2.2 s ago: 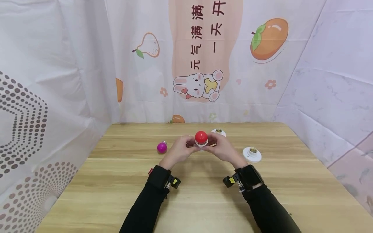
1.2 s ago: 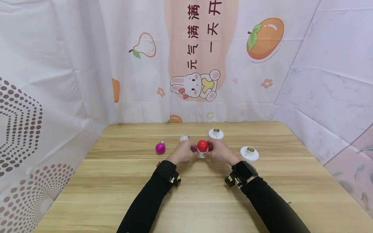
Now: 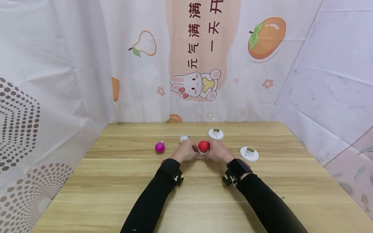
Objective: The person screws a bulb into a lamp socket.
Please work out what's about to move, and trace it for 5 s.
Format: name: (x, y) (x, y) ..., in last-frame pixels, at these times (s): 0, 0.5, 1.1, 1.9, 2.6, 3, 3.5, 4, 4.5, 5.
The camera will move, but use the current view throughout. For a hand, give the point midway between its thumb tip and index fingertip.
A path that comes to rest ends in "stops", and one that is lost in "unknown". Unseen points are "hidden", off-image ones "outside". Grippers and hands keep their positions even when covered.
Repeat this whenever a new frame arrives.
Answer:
round white lamp socket: (249, 153) (249, 153) (249, 153) (249, 153) (247, 154) (247, 154) (245, 153) (234, 148) (218, 148) (206, 148)
left hand: (203, 156) (201, 153) (201, 152) (202, 152) (202, 152) (202, 151) (202, 152) (196, 148) (209, 146) (214, 149)
right hand: (206, 154) (205, 151) (202, 149) (226, 144) (246, 155) (246, 155) (244, 154) (232, 146) (218, 143) (209, 143)

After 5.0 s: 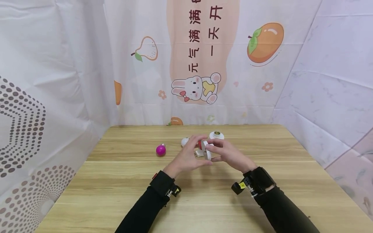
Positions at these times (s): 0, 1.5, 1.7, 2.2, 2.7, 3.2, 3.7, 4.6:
round white lamp socket: (206, 150) (158, 129) (153, 128) (152, 127) (153, 127) (152, 126) (153, 127) (157, 128)
white light bulb: (185, 142) (185, 142) (185, 142) (185, 142) (185, 142) hidden hidden (186, 131)
left hand: (214, 151) (163, 128) (158, 126) (158, 125) (159, 125) (159, 125) (159, 125) (163, 126)
right hand: (209, 146) (203, 143) (202, 142) (193, 133) (187, 136) (185, 143) (185, 146) (186, 133)

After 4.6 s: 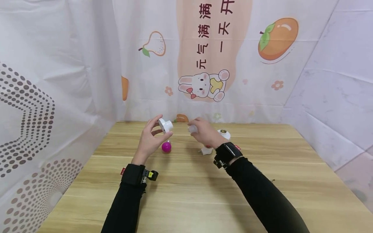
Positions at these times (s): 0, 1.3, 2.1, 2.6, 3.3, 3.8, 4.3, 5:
round white lamp socket: (166, 126) (183, 132) (199, 137) stops
white light bulb: (193, 129) (218, 135) (217, 136) (216, 137) stops
left hand: (170, 124) (188, 131) (203, 133) stops
right hand: (193, 131) (220, 134) (218, 139) (217, 141) (217, 139) (217, 136) (217, 135) (216, 133)

